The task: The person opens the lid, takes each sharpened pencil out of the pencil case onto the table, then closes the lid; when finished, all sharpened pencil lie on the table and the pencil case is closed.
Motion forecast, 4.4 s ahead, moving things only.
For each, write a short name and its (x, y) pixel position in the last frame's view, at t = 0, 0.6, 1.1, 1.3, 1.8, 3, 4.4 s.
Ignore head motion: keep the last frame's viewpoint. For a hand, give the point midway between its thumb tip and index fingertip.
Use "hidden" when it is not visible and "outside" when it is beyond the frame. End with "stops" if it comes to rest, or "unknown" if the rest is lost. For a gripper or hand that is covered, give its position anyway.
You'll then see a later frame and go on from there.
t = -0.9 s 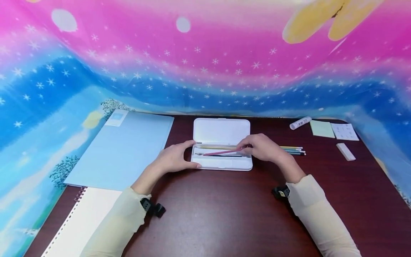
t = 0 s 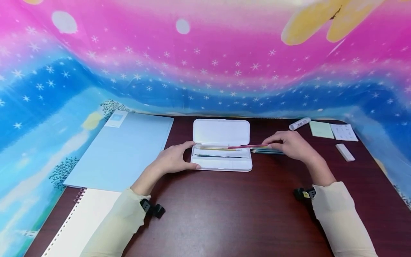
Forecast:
red pencil: (250, 146) (269, 147) (275, 150) (276, 153) (277, 155) stops
right hand: (262, 145) (282, 148) (290, 151) (288, 153) (290, 155) (291, 156) (237, 150)

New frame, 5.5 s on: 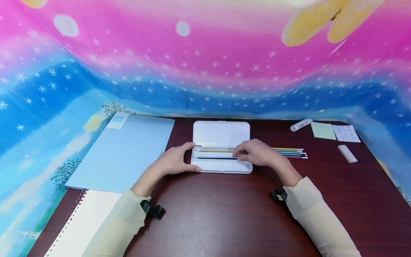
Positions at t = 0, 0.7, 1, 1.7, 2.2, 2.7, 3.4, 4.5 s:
dark blue pencil: (219, 158) (237, 151) (248, 148) (267, 149) (278, 154) (280, 158) (280, 157) hidden
right hand: (232, 158) (252, 150) (263, 148) (281, 151) (293, 155) (295, 158) (291, 154) (230, 150)

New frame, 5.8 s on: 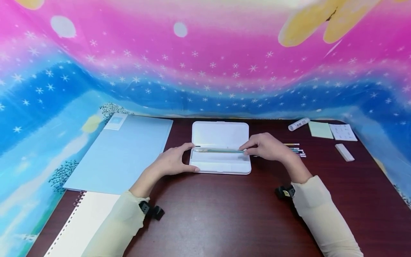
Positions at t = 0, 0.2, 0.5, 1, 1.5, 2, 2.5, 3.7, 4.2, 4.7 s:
light teal pencil: (226, 150) (235, 148) (244, 145) (260, 147) (277, 152) (281, 158) stops
right hand: (238, 152) (246, 150) (257, 148) (272, 150) (289, 154) (292, 158) (291, 158) (236, 150) (229, 153) (223, 160)

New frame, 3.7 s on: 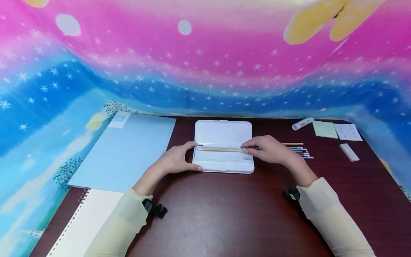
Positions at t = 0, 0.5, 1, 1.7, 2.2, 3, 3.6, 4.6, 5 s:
yellow pencil: (221, 151) (221, 151) (218, 156) (229, 150) (255, 145) (281, 155) (285, 158) stops
right hand: (239, 149) (232, 152) (226, 159) (238, 151) (265, 146) (294, 155) (293, 158) (291, 157) (287, 150)

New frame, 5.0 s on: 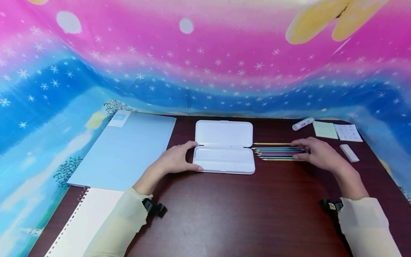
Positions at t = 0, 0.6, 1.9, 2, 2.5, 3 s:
white pencil case: (224, 148) (224, 148) (223, 154) stops
right hand: (287, 150) (257, 135) (243, 141) (242, 145) (237, 154) (235, 156)

